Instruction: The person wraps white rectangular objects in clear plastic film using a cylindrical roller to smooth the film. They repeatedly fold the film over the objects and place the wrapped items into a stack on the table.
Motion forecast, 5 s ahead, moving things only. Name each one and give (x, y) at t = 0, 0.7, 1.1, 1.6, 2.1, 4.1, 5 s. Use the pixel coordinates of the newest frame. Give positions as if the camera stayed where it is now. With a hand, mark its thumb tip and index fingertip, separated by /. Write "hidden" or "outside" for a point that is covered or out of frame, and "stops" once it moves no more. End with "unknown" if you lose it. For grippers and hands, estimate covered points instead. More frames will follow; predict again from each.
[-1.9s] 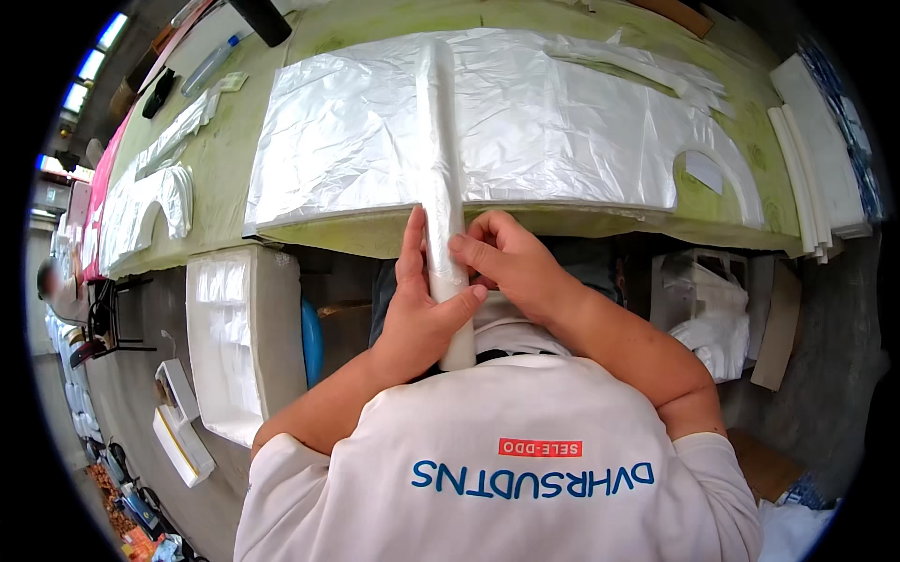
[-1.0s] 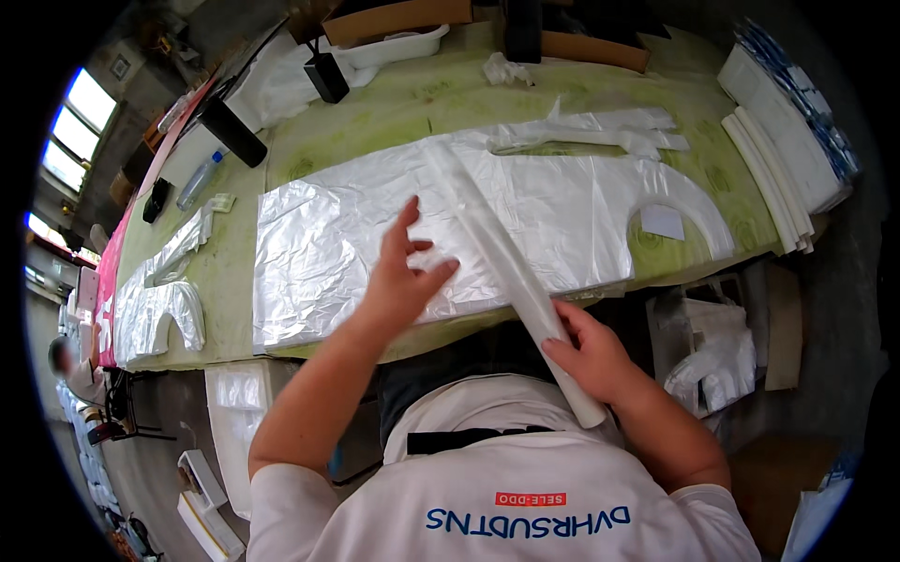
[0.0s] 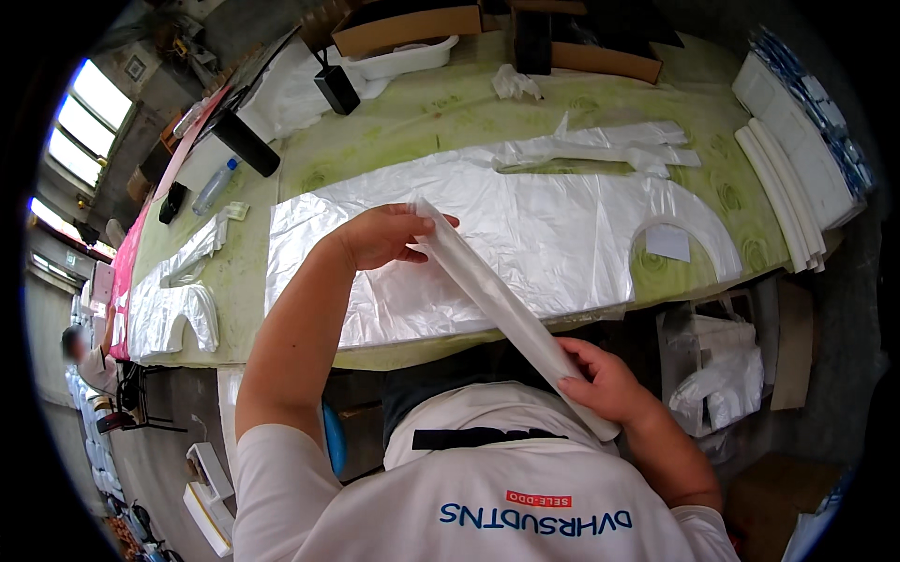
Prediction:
white cylindrical roller: (517, 323) (508, 321) (599, 423) (551, 298) (509, 178) (524, 196) (524, 196)
thin translucent plastic sheet: (492, 295) (484, 292) (471, 281) (472, 287) (469, 299) (464, 334) (468, 300)
left hand: (434, 222)/(452, 225) (417, 201)/(413, 202) (419, 205)/(414, 185) (470, 371)/(493, 303) (465, 348)/(499, 319) (445, 352)/(468, 317) (439, 289)/(426, 232)
right hand: (558, 386)/(551, 343) (552, 412)/(556, 370) (647, 488)/(648, 463) (634, 369)/(640, 328) (571, 226)/(576, 186) (494, 376)/(490, 351) (490, 339)/(487, 320)

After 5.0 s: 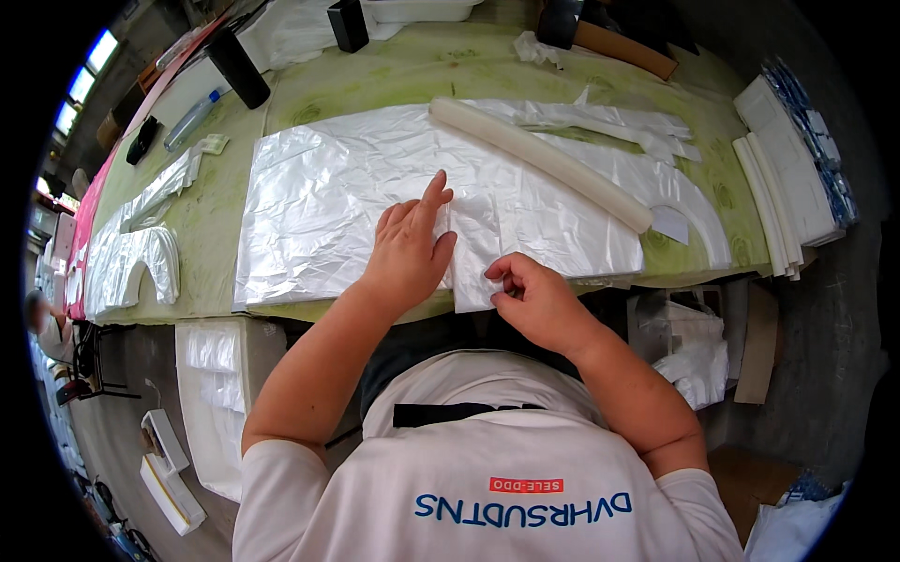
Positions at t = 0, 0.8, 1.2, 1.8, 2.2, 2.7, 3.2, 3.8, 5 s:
thin translucent plastic sheet: (477, 253) (479, 253) (479, 256) (476, 256) (479, 266) (474, 274) (476, 282) (472, 272) (464, 234)
left hand: (445, 239)/(441, 175) (439, 231)/(431, 166) (440, 231)/(430, 164) (439, 229)/(427, 161) (453, 274)/(474, 216) (442, 297)/(487, 262) (447, 296)/(490, 264) (449, 303)/(483, 270) (440, 262)/(430, 211)
right hand: (497, 297)/(493, 277) (500, 303)/(495, 289) (505, 290)/(502, 281) (505, 296)/(498, 291) (506, 298)/(497, 291) (506, 341)/(501, 315) (500, 318)/(489, 308) (502, 300)/(490, 261) (486, 263)/(497, 241)

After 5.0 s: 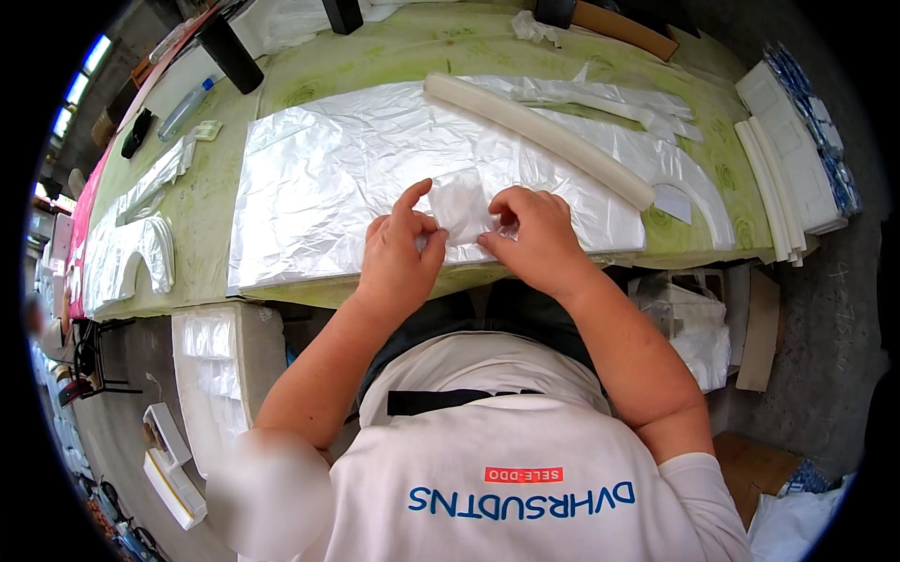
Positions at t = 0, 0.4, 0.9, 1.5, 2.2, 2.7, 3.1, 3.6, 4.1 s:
thin translucent plastic sheet: (461, 211) (472, 242) (475, 245) (468, 218) (470, 209) (474, 221) (460, 240) (478, 315) (495, 307)
left hand: (436, 239)/(425, 188) (438, 253)/(439, 201) (438, 258)/(449, 237) (446, 243)/(436, 237) (474, 234)/(467, 184) (481, 279)/(481, 214) (452, 274)/(468, 272) (468, 305)/(474, 294) (478, 315)/(481, 303)
right hand: (484, 240)/(495, 218) (500, 254)/(505, 245) (504, 257)/(505, 251) (497, 240)/(505, 233) (496, 226)/(503, 224) (496, 228)/(489, 188) (495, 257)/(483, 217) (491, 302)/(498, 276) (510, 296)/(516, 269)

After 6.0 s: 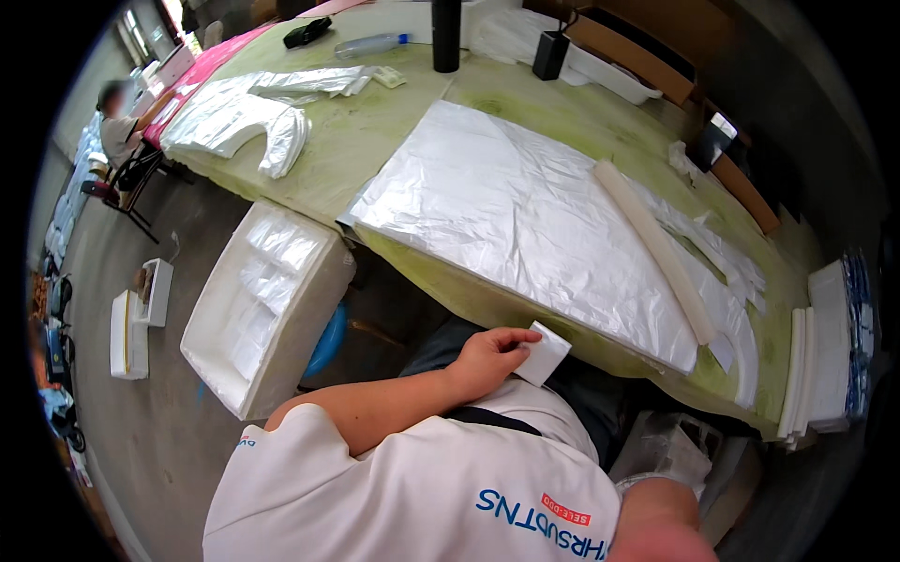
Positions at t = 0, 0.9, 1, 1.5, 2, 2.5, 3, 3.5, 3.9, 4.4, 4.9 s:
white cylindrical roller: (658, 246) (658, 246) (658, 246) (658, 246) (658, 246) (658, 246) (632, 275) (623, 280) (631, 282) stops
thin translucent plastic sheet: (541, 354) (264, 274) (266, 278) (271, 278) (269, 277) hidden hidden hidden hidden hidden hidden
thin translucent plastic sheet: (555, 232) (555, 232) (555, 232) (555, 232) (555, 232) (555, 232) (555, 232) (555, 232) (555, 232) (612, 272) (605, 280)
left hand: (530, 352)/(540, 340) (246, 263)/(253, 256) (252, 264)/(259, 258) (260, 263)/(255, 257) (264, 286)/(263, 276) (263, 248)/(262, 233) (630, 303)/(652, 270) (626, 302)/(650, 276) (666, 344)/(684, 329) (673, 331)/(664, 322) (695, 314)/(685, 297)

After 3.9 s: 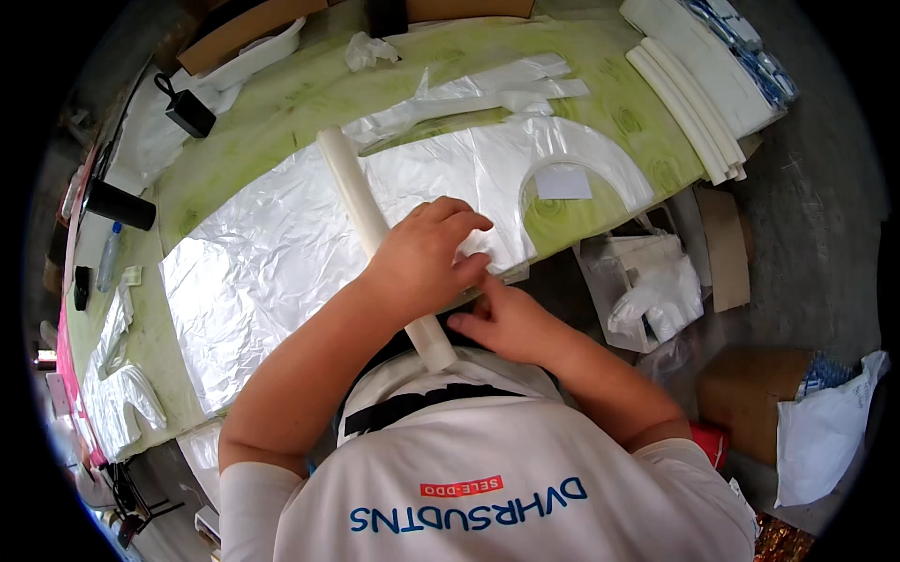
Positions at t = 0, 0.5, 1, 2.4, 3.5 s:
white cylindrical roller: (380, 249) (377, 248) (377, 248) (347, 267) (304, 288)
thin translucent plastic sheet: (408, 204) (414, 197) (416, 210) (351, 240) (349, 237)
left hand: (470, 259)/(477, 224) (474, 230)/(461, 226) (470, 204)/(450, 192) (344, 296)/(325, 248) (317, 297)/(306, 246)
right hand: (455, 330)/(463, 281) (504, 315)/(501, 284) (487, 176)/(481, 130) (402, 354)/(380, 336) (379, 148)/(392, 102)

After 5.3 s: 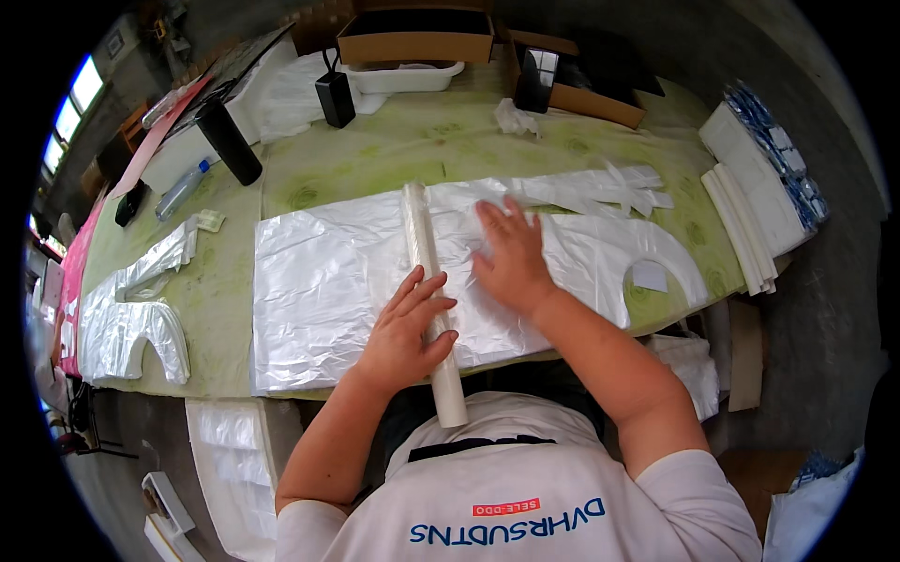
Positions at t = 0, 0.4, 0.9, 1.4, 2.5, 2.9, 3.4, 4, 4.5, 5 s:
white cylindrical roller: (432, 302) (431, 301) (387, 306) (306, 317) (325, 299) (445, 277) (452, 276) (494, 310) (502, 318) (486, 313)
thin translucent plastic sheet: (457, 274) (413, 283) (372, 277) (302, 294) (316, 271) (434, 247) (441, 248) (477, 286) (483, 291) (467, 289)
left hand: (444, 333)/(446, 304) (454, 321)/(466, 295) (422, 347)/(416, 309) (329, 352)/(305, 307) (318, 296)/(292, 255) (439, 279)/(420, 237) (468, 305)/(431, 249) (427, 232)/(404, 206) (431, 231)/(422, 234) (404, 203)/(402, 211)
right hand: (479, 260)/(482, 214) (424, 357)/(407, 341) (417, 440)/(401, 431) (460, 430)/(446, 424) (461, 407)/(446, 381) (466, 394)/(460, 328) (480, 392)/(481, 321) (540, 413)/(534, 350) (552, 418)/(542, 357) (536, 414)/(536, 344)

